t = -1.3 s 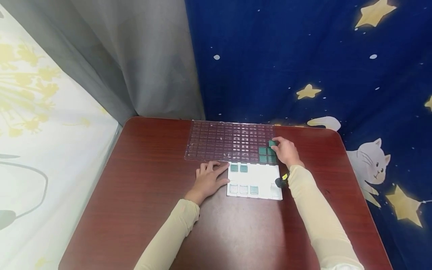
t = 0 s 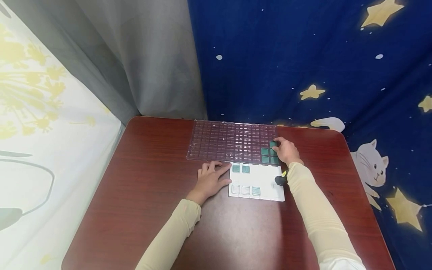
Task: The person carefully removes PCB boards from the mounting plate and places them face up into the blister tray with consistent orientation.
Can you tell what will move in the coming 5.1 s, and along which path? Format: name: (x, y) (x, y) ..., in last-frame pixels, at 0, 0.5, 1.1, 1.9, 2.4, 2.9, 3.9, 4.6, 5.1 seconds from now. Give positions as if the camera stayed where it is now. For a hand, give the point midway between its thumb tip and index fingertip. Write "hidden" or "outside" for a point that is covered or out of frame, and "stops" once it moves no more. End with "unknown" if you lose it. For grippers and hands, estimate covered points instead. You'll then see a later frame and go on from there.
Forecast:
right hand: (271, 144) (272, 143) (267, 146) (259, 160) (257, 169) (254, 177) (250, 190) (250, 192) (251, 188)

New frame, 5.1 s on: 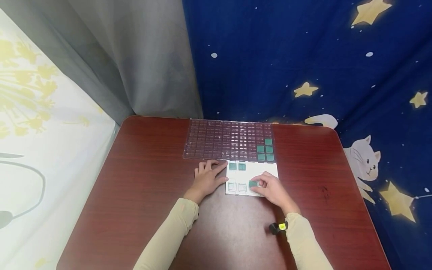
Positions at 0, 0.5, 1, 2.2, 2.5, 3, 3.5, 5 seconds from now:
small green square PCB: (253, 184) (257, 170) (262, 153) (262, 142) stops
right hand: (248, 186) (252, 171) (256, 155) (257, 142) (256, 141) (256, 140) (256, 141) (249, 148)

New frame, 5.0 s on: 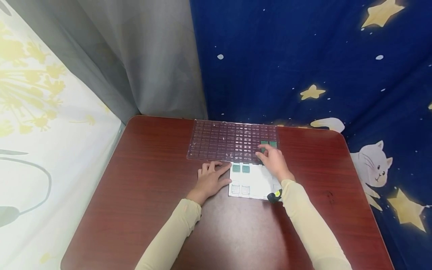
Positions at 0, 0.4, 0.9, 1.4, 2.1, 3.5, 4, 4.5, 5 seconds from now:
small green square PCB: (246, 170) (246, 170) (246, 170) (246, 168) (246, 169) (266, 146) (271, 142) (273, 138) (273, 137)
right hand: (254, 149) (248, 156) (243, 165) (242, 168) (242, 169) (261, 146) (267, 142) (271, 138) (271, 137)

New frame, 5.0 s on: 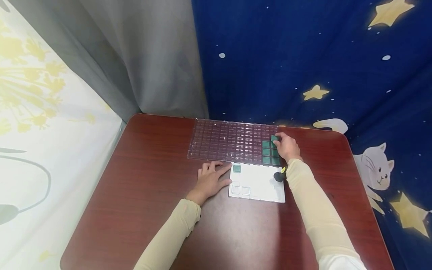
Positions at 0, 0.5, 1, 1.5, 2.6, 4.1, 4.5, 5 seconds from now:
right hand: (273, 137) (272, 136) (272, 135) (273, 140) (254, 163) (243, 191) stops

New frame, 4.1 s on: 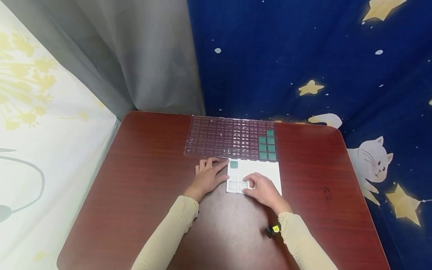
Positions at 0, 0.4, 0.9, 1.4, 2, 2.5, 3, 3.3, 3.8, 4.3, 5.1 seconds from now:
small green square PCB: (243, 186) (243, 186) (243, 186) (244, 185) (248, 178) (259, 152) (262, 139) (262, 136) (263, 133) stops
right hand: (240, 187) (240, 187) (239, 187) (240, 186) (243, 179) (255, 154) (258, 140) (259, 136) (260, 132) stops

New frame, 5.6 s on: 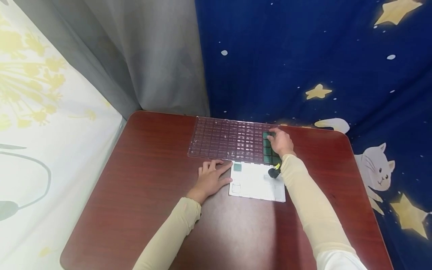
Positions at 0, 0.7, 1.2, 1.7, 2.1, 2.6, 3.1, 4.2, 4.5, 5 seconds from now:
small green square PCB: (238, 167) (238, 167) (238, 167) (238, 167) (238, 167) (237, 167) (238, 166) (245, 159) (250, 152) (264, 140)
right hand: (266, 133) (249, 144) (239, 156) (235, 163) (234, 166) (234, 167) (234, 167) (242, 158) (247, 152) (260, 140)

